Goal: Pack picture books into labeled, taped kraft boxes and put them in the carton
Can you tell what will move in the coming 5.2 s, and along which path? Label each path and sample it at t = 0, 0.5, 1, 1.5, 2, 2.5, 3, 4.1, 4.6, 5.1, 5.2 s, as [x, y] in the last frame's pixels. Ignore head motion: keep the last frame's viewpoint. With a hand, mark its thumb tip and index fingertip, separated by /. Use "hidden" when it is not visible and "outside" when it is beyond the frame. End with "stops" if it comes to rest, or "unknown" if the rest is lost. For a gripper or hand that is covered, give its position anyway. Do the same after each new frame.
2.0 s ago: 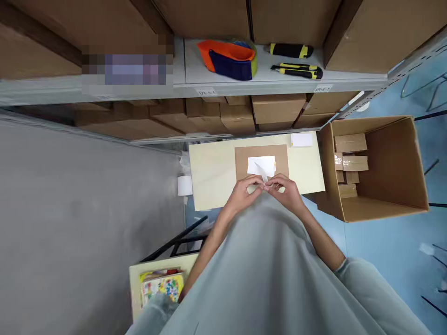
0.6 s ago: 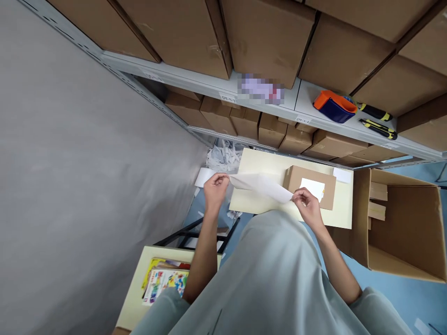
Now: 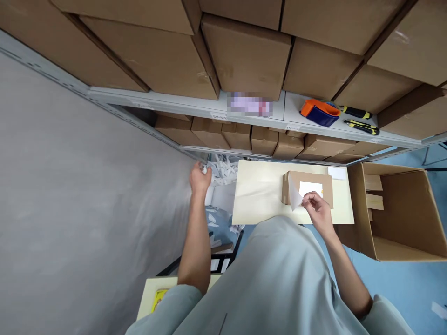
white adhesive label: [295, 195] [317, 188] [342, 190] [345, 192] [343, 193] [334, 194] [330, 195] [325, 201] [316, 190] [312, 186] [312, 186]
left hand: [211, 168]/[205, 163] [320, 196]/[313, 196] [341, 196]/[335, 200] [345, 197]/[339, 201] [342, 197]/[334, 200] [330, 197]/[324, 201] [322, 197]/[316, 197] [321, 202]/[317, 207] [315, 194]/[314, 199] [313, 191]/[312, 196] [312, 190]/[311, 194]
right hand: [304, 199]/[303, 204] [326, 203]/[324, 205] [343, 207]/[338, 209] [354, 194]/[345, 198] [350, 196]/[341, 198] [341, 196]/[335, 200] [341, 202]/[340, 205] [334, 202]/[335, 204] [321, 186]/[322, 188] [319, 182]/[318, 184] [318, 182]/[318, 183]

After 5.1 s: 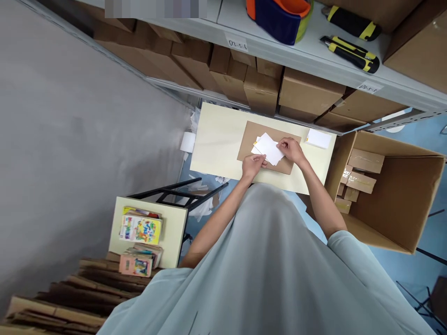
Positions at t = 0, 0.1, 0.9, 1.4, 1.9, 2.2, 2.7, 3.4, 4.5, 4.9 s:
left hand: [268, 154]/[266, 160] [267, 153]/[266, 158] [267, 156]/[267, 160] [267, 156]/[268, 161] [267, 155]/[268, 161] [267, 154]/[267, 161] [266, 154]/[266, 162] [272, 164]/[263, 167] [262, 156]/[266, 139] [265, 154]/[271, 140]
right hand: [279, 145]/[278, 148] [279, 145]/[278, 147] [279, 145]/[279, 147] [279, 145]/[278, 147] [279, 145]/[278, 147] [279, 145]/[278, 147] [278, 145]/[278, 147] [275, 162]/[279, 155] [270, 161]/[279, 149] [269, 159]/[273, 147]

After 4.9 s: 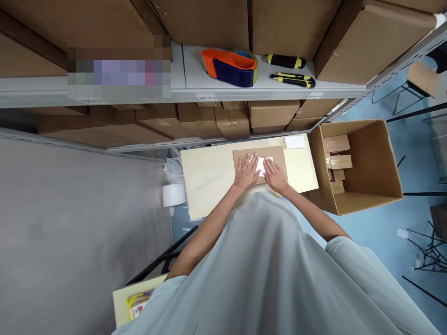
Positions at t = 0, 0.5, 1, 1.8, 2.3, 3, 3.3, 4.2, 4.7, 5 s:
flat kraft box: [260, 167] [260, 167] [260, 167] [260, 167] [260, 167] [260, 166] [255, 160] [243, 159] stops
white adhesive label: [260, 167] [260, 167] [260, 167] [260, 167] [260, 167] [261, 166] [255, 160] [244, 158] stops
orange and blue tape dispenser: [230, 67] [230, 67] [230, 67] [230, 67] [230, 67] [230, 67] [230, 67] [230, 67] [225, 70] [252, 144]
left hand: [260, 170]/[260, 156] [266, 175]/[268, 162] [263, 176]/[261, 162] [257, 173]/[262, 169] [260, 170]/[260, 158] [242, 183]/[240, 175] [233, 177]/[234, 170] [220, 108]/[209, 78] [231, 110]/[229, 90] [251, 158]/[249, 152]
right hand: [265, 173]/[263, 161] [269, 176]/[267, 163] [272, 178]/[268, 166] [271, 179]/[266, 167] [262, 173]/[259, 160] [283, 177]/[286, 168] [277, 171]/[276, 163] [238, 90]/[236, 69] [232, 83]/[232, 76] [254, 153]/[254, 153]

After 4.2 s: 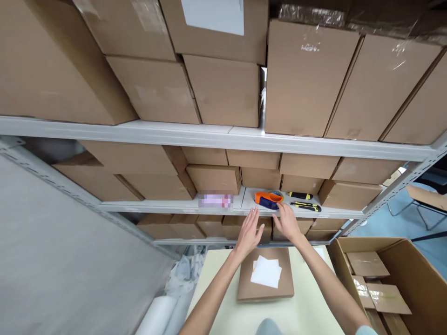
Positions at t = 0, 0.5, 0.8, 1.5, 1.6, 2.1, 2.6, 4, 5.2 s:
flat kraft box: [265, 274] [265, 274] [265, 274] [265, 274] [265, 274] [265, 274] [265, 274] [265, 274] [275, 268]
orange and blue tape dispenser: [268, 200] [267, 201] [279, 253] [295, 293] [296, 296] [302, 304] [313, 311] [329, 290] [322, 298]
left hand: [261, 224]/[259, 208] [267, 225]/[268, 212] [277, 269]/[276, 262] [284, 283]/[282, 273] [288, 282]/[287, 275] [291, 292]/[291, 288] [298, 306]/[299, 308] [275, 310]/[275, 310] [285, 281]/[283, 283]
right hand: [274, 213]/[274, 202] [271, 208]/[271, 204] [280, 264]/[280, 264] [295, 307]/[295, 304] [296, 311]/[297, 309] [304, 325]/[307, 323] [316, 333]/[318, 329] [331, 303]/[333, 298] [327, 312]/[325, 306]

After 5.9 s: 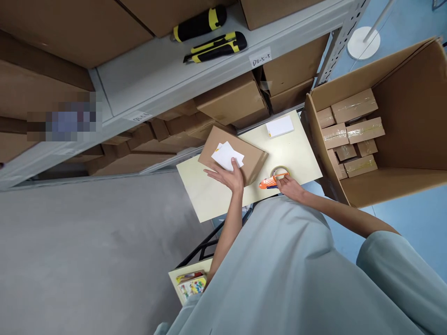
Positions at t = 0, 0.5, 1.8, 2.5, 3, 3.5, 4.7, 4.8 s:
flat kraft box: [233, 156] [232, 156] [235, 156] [237, 168] [238, 168] [240, 168] [231, 170] [232, 169]
white adhesive label: [228, 156] [227, 155] [232, 155] [234, 165] [235, 164] [237, 166] [228, 169] [230, 168]
orange and blue tape dispenser: [275, 179] [277, 181] [286, 151] [263, 188] [291, 183] [292, 142] [269, 187] [271, 190]
left hand: [233, 158]/[210, 161] [243, 156]/[228, 150] [250, 160]/[238, 151] [247, 158]/[235, 148] [248, 157]/[236, 148] [249, 158]/[236, 148] [266, 172]/[262, 160] [265, 172]/[262, 160]
right hand: [282, 185]/[277, 181] [285, 184]/[278, 181] [289, 160]/[289, 154] [270, 189]/[265, 187] [298, 185]/[293, 184] [299, 147]/[296, 144] [276, 189]/[271, 188] [278, 190]/[274, 188]

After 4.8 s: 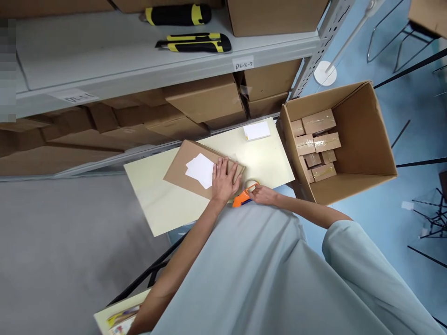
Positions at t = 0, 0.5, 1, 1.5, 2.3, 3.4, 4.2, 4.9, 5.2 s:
white adhesive label: [201, 170] [201, 171] [202, 174] [209, 174] [208, 172] [206, 174] [207, 177] stops
orange and blue tape dispenser: [245, 195] [285, 165] [254, 163] [245, 180] [278, 176] [263, 150] [46, 24] [69, 31] [69, 31]
left hand: [240, 175]/[237, 163] [241, 176]/[238, 163] [237, 187]/[236, 173] [210, 163]/[195, 155] [223, 160]/[204, 150] [215, 164]/[204, 151] [87, 86]/[54, 38] [165, 200]/[153, 189] [200, 206]/[197, 204]
right hand: [253, 194]/[248, 192] [292, 168]/[289, 166] [257, 171]/[258, 166] [252, 184]/[247, 181] [283, 179]/[283, 179] [254, 157]/[266, 154] [47, 45]/[57, 37] [195, 112]/[194, 98] [233, 154]/[231, 153]

